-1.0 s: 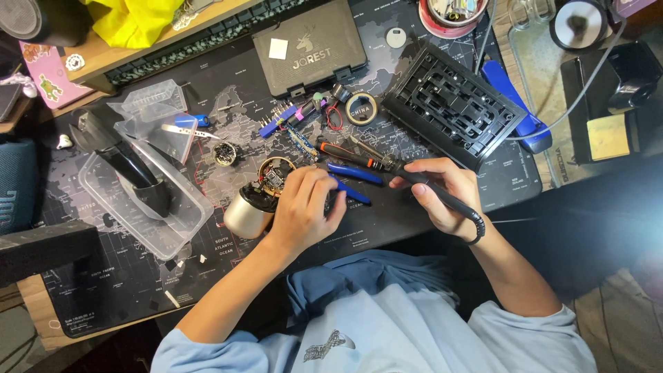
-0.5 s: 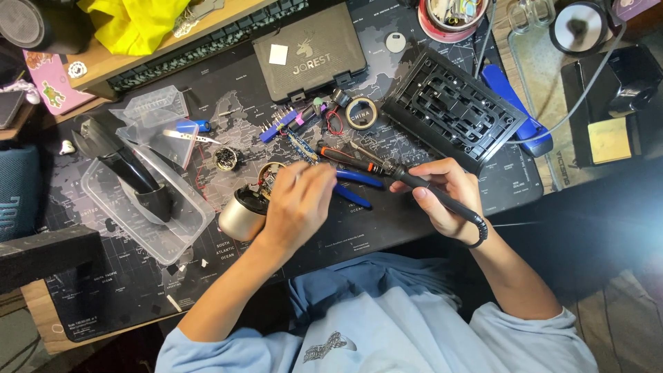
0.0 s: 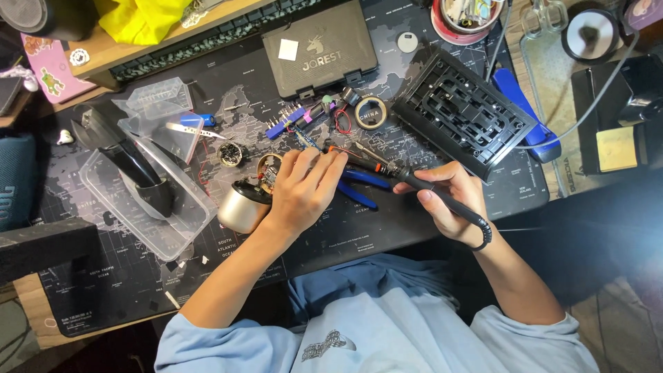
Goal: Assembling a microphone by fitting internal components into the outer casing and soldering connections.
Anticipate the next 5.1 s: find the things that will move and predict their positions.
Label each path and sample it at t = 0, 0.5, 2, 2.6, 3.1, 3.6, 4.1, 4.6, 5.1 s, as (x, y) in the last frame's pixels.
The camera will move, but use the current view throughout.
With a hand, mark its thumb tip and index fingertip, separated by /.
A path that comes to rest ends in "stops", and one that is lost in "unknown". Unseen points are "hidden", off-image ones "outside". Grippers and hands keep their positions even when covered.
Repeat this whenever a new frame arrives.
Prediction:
left hand: (335, 160)/(344, 155) (330, 155)/(341, 149) (333, 155)/(343, 150) (337, 148)/(336, 144) (335, 143)/(336, 142) stops
right hand: (424, 189)/(418, 175) (421, 193)/(418, 175) (419, 199)/(416, 175) (417, 195)/(416, 166) (411, 198)/(409, 166) stops

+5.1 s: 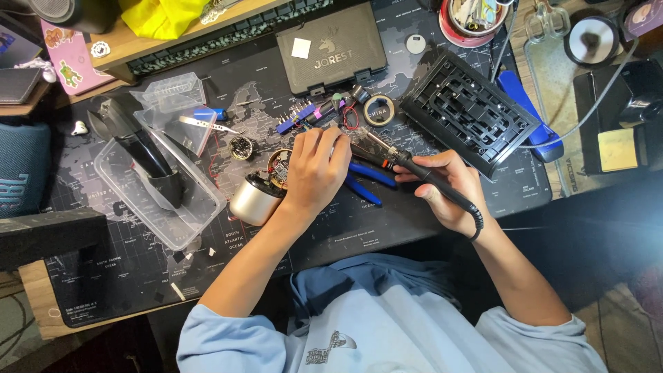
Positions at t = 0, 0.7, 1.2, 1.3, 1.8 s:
black soldering iron: (423, 173) (421, 174) (423, 174) (424, 175) (478, 251)
left hand: (344, 138)/(344, 139) (345, 138)/(344, 140) (345, 138)/(344, 139) (344, 138)/(342, 140) (341, 175)/(339, 180)
right hand: (415, 193)/(414, 162) (413, 193)/(412, 163) (413, 193)/(411, 162) (417, 193)/(414, 161) (471, 288)/(482, 249)

